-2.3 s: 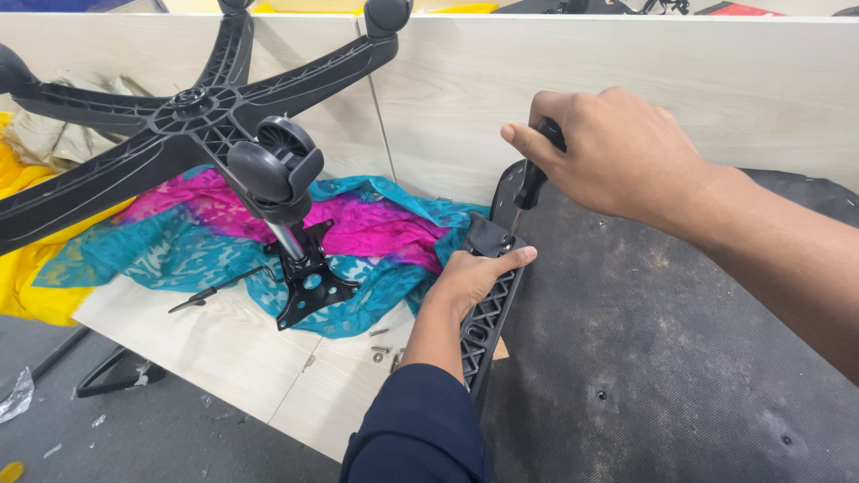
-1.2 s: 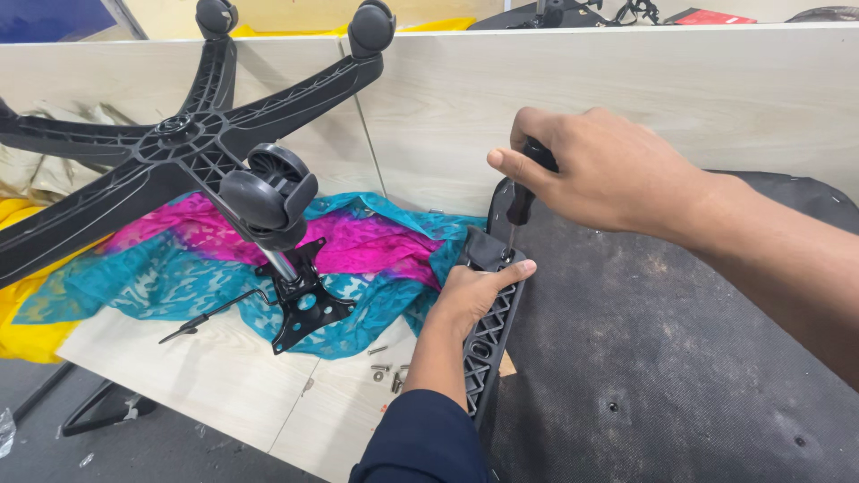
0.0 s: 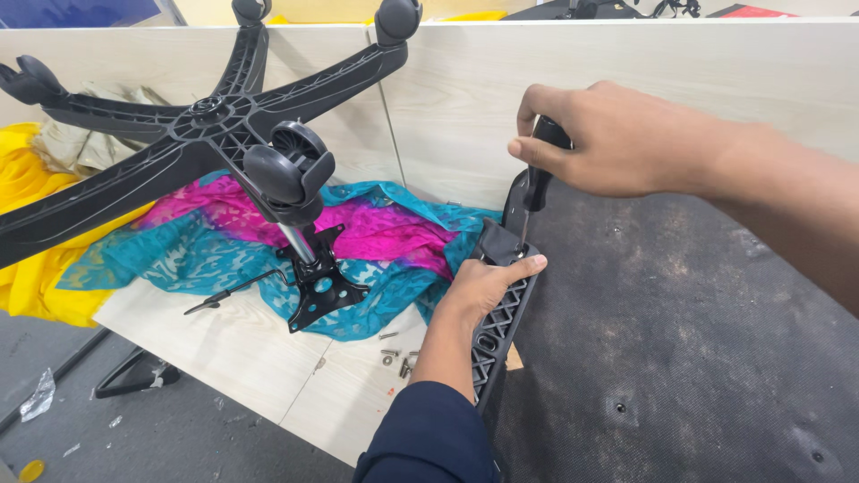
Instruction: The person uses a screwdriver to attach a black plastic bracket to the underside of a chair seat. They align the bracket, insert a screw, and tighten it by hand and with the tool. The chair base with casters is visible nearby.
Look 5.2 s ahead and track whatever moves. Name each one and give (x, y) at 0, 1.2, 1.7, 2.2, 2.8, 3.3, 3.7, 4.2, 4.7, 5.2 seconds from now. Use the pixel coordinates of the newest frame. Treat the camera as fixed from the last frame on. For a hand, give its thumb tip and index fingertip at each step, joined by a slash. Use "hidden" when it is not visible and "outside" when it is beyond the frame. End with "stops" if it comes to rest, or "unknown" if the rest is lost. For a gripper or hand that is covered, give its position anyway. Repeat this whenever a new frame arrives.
black-handled screwdriver: (537, 186) (558, 194) (573, 180) (564, 181) (550, 191) (553, 192) (561, 190) (553, 192) stops
left hand: (543, 263)/(520, 265) (535, 262)/(529, 283) (541, 257)/(532, 269) (538, 253)/(508, 264) (533, 257)/(501, 269) (531, 259)/(520, 267) stops
right hand: (528, 147)/(541, 130) (564, 141)/(581, 135) (576, 124)/(593, 110) (555, 130)/(572, 98) (545, 144)/(578, 140) (550, 146)/(586, 143) (562, 143)/(598, 137) (557, 135)/(572, 132) (543, 132)/(561, 120) (545, 134)/(565, 111)

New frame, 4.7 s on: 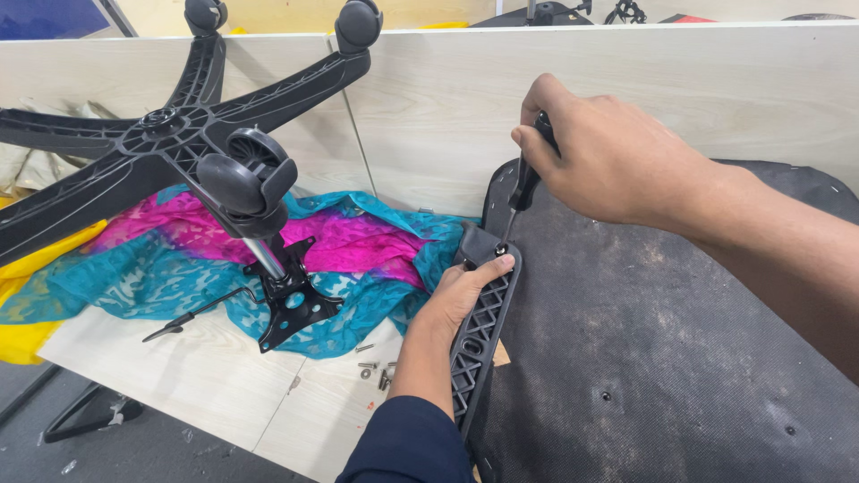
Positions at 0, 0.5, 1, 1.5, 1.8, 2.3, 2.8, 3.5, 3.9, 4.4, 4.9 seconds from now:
black-handled screwdriver: (523, 189) (525, 189) (519, 194) (517, 196) (514, 198) (517, 204) (517, 209) (527, 206) (526, 207) (523, 204) (519, 198)
right hand: (516, 131)/(532, 120) (518, 133)/(535, 111) (514, 145)/(524, 131) (516, 150)/(524, 136) (506, 155)/(514, 128) (507, 167)/(510, 130) (509, 172)/(512, 141) (523, 170)/(543, 148) (519, 165)/(542, 153) (505, 158)/(544, 132) (503, 154)/(539, 140)

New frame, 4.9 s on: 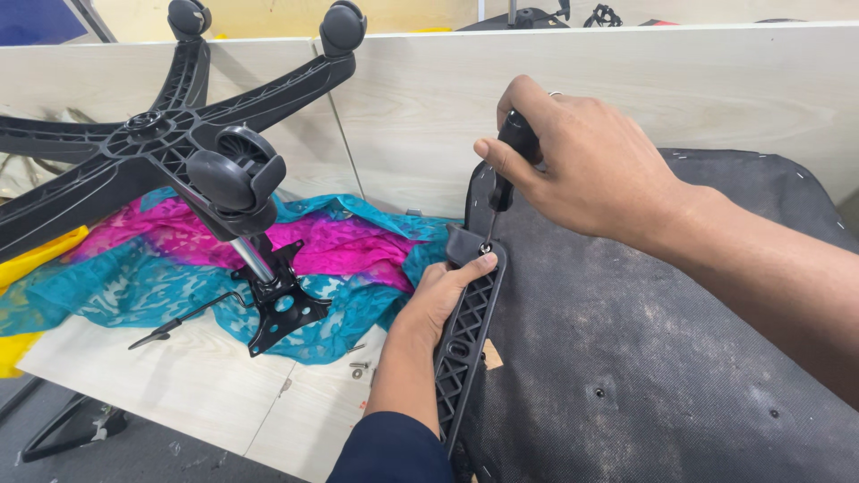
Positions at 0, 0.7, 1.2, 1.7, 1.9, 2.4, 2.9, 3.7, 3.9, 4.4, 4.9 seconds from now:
black-handled screwdriver: (503, 190) (506, 191) (499, 185) (498, 188) (498, 191) (490, 199) (483, 195) (497, 189) (500, 185) (509, 180) (514, 180)
black plastic lattice bracket: (458, 347) (462, 350) (464, 353) (463, 348) (464, 346) (460, 349) (461, 349) (467, 352) (477, 348) (469, 352) (468, 348)
silver screw: (486, 248) (484, 247) (485, 248) (489, 245) (487, 243) (490, 244) (491, 245) (497, 239) stops
left hand: (492, 257)/(490, 270) (511, 262)/(493, 267) (501, 257)/(491, 266) stops
right hand: (486, 147)/(522, 133) (495, 145)/(524, 126) (493, 151)/(478, 97) (486, 159)/(460, 103) (488, 157)/(492, 131) (466, 179)/(452, 162) (467, 184)/(434, 158) (490, 173)/(468, 130) (482, 150)/(492, 133) (499, 135)/(495, 105) (501, 138)/(502, 114)

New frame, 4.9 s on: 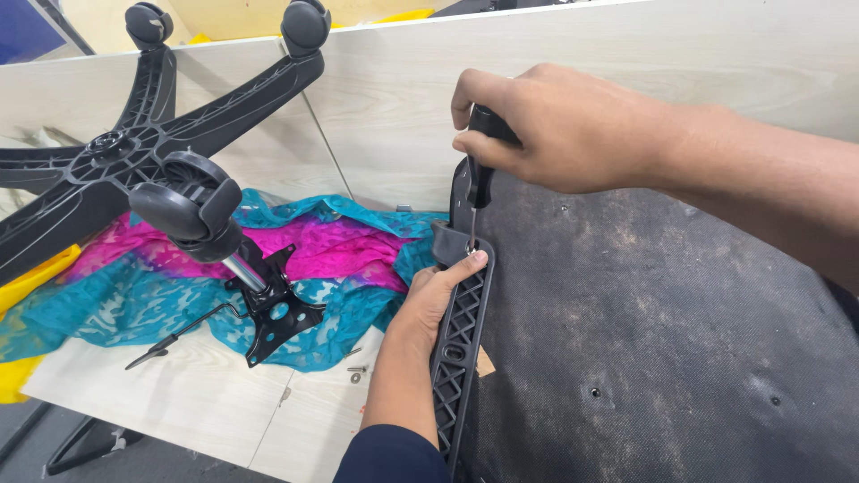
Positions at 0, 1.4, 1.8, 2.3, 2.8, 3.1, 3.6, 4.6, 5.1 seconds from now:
black-handled screwdriver: (479, 185) (487, 190) (484, 188) (477, 195) (481, 204) (485, 204) (475, 203) stops
right hand: (461, 143)/(462, 115) (478, 149)/(498, 136) (467, 142)/(491, 133) (466, 158)/(463, 144) (471, 174)/(480, 144) (477, 171)/(502, 151) (463, 169)/(479, 137) (463, 168)/(464, 128) (466, 161)/(462, 134)

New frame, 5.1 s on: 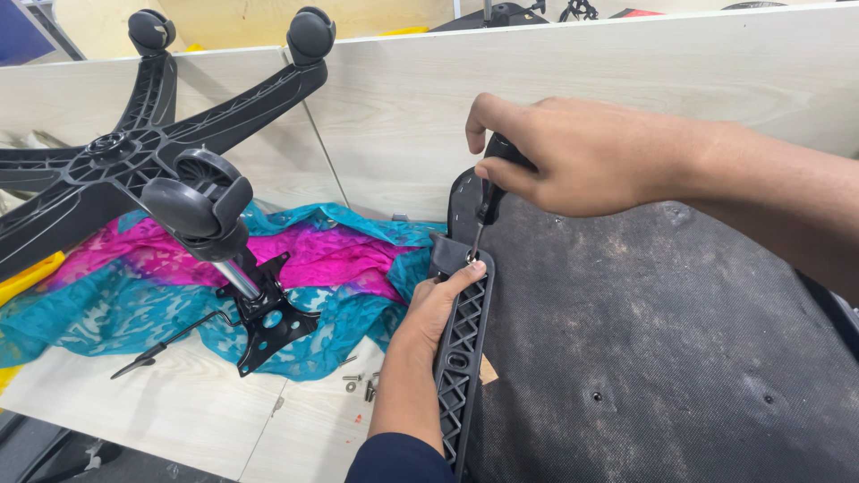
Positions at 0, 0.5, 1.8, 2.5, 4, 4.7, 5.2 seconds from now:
black-handled screwdriver: (490, 204) (496, 203) (480, 209) (483, 214) (445, 221) (456, 222) (520, 213)
silver screw: (472, 259) (473, 259) (476, 261) (473, 261) (456, 262) stops
right hand: (480, 168)/(475, 143) (497, 168)/(496, 138) (469, 193)/(469, 155) (474, 198)/(473, 183) (438, 208)/(457, 169) (452, 208)/(460, 161) (541, 176)/(557, 181)

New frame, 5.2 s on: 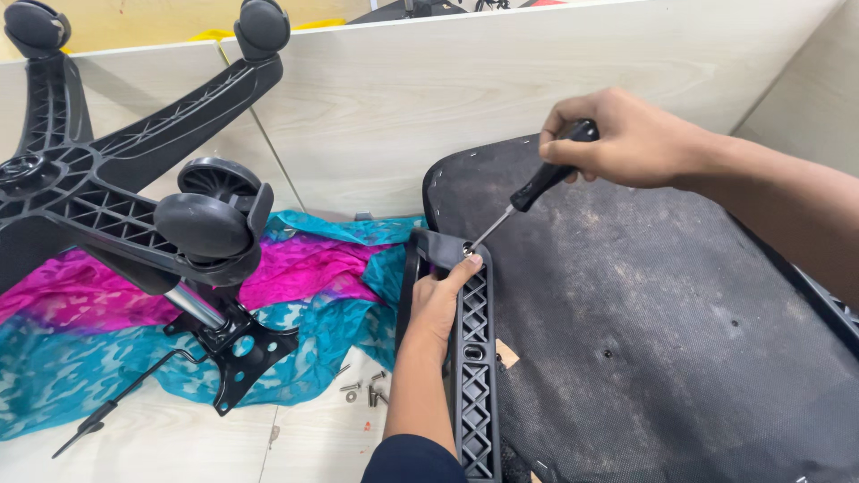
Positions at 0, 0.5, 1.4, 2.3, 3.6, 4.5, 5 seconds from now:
black-handled screwdriver: (533, 189) (559, 201) (568, 204) stops
black plastic lattice bracket: (474, 352) (477, 354) (480, 344) (484, 341) stops
left hand: (476, 261)/(475, 271) (478, 263)/(474, 264) (483, 258)/(483, 259) stops
right hand: (547, 152)/(557, 156) (595, 201)/(595, 194) (523, 242)/(509, 231) (492, 237)/(484, 232) (479, 238)/(480, 234) stops

